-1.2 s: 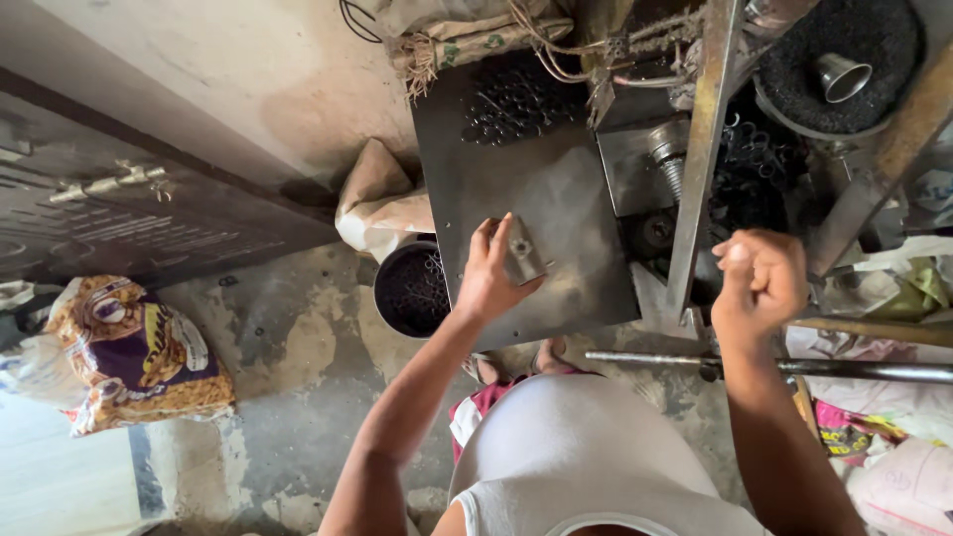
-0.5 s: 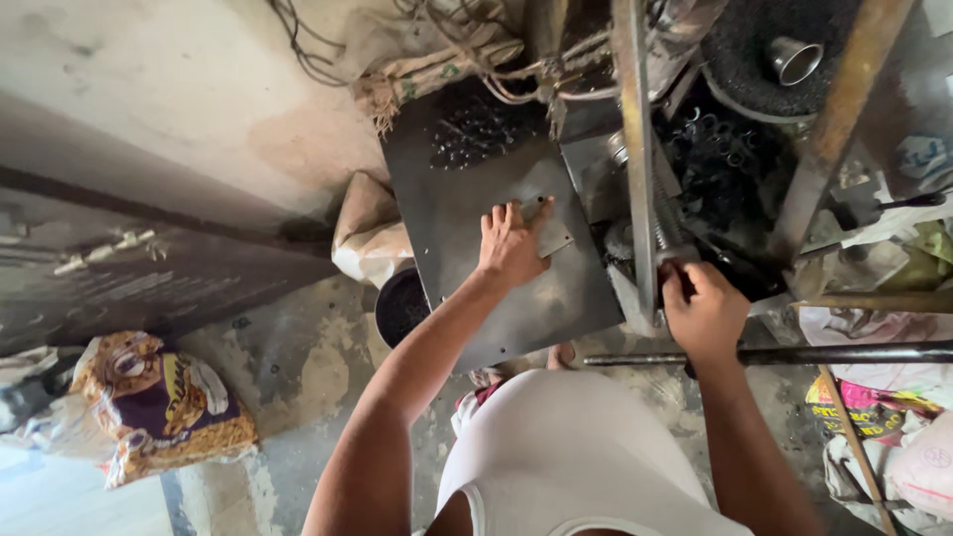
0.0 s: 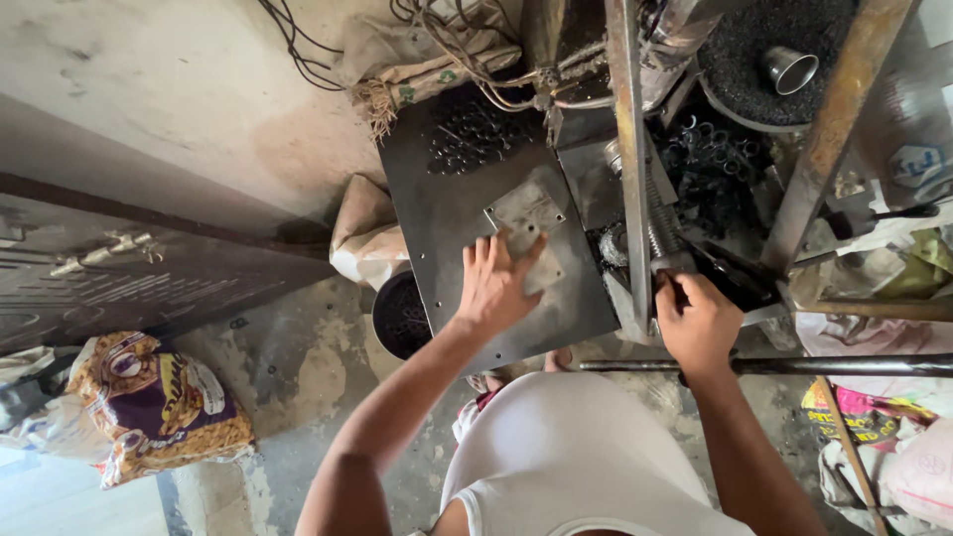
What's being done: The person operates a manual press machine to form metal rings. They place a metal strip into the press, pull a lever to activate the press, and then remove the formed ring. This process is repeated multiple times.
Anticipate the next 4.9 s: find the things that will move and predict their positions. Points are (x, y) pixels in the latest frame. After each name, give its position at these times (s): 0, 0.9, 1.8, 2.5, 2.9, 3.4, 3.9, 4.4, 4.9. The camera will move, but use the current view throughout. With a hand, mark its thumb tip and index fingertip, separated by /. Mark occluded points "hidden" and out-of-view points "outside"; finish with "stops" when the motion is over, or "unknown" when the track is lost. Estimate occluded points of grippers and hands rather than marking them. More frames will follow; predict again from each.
flat metal mold plate: (524, 210) (524, 210) (524, 210) (515, 212) (507, 282) (501, 275) (544, 209) (559, 156) (587, 126)
metal mold block with pins: (539, 268) (475, 293) (475, 290) (475, 288) (478, 287) (489, 278) (528, 208) (547, 144) (576, 122)
left hand: (536, 292)/(544, 234) (495, 327)/(461, 258) (462, 299)/(452, 277) (461, 298)/(452, 276) (462, 290)/(455, 269) (493, 303)/(477, 269) (546, 243)/(515, 215) (572, 159)/(547, 147) (601, 133)/(585, 142)
right hand: (664, 277)/(669, 276) (508, 294)/(508, 283) (539, 161)/(534, 158) (549, 215)/(491, 179) (534, 304)/(488, 247) (492, 318)/(501, 251) (667, 284)/(676, 268) (676, 277)/(680, 268) (676, 275)/(684, 266)

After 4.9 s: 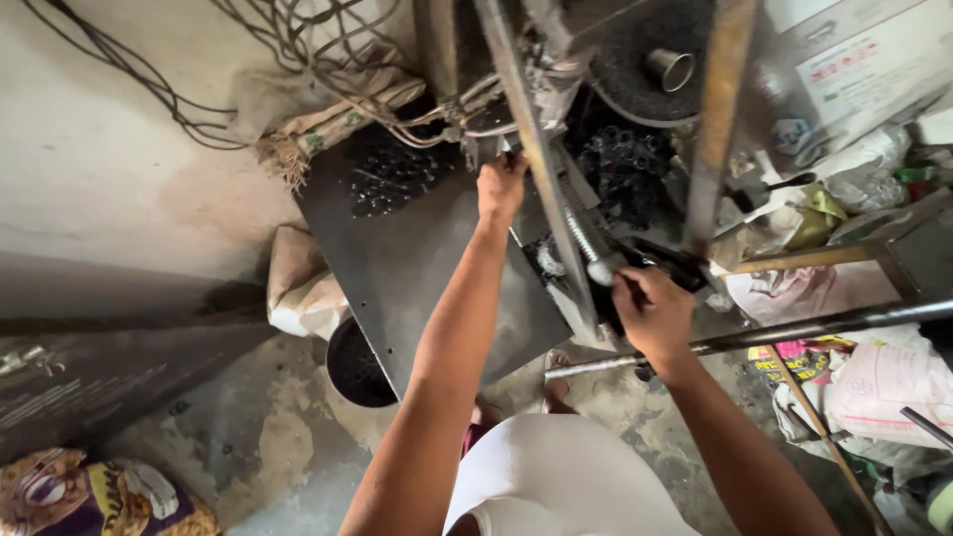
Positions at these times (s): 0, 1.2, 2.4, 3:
long steel press lever bar: (744, 339) (652, 366) (648, 366) (689, 371)
left hand: (524, 155)/(512, 165) (481, 332)/(466, 311) (544, 441)/(506, 412) (611, 416)/(604, 380)
right hand: (618, 279)/(623, 269) (618, 398)/(592, 388) (773, 230)/(776, 236) (821, 203)/(839, 181)

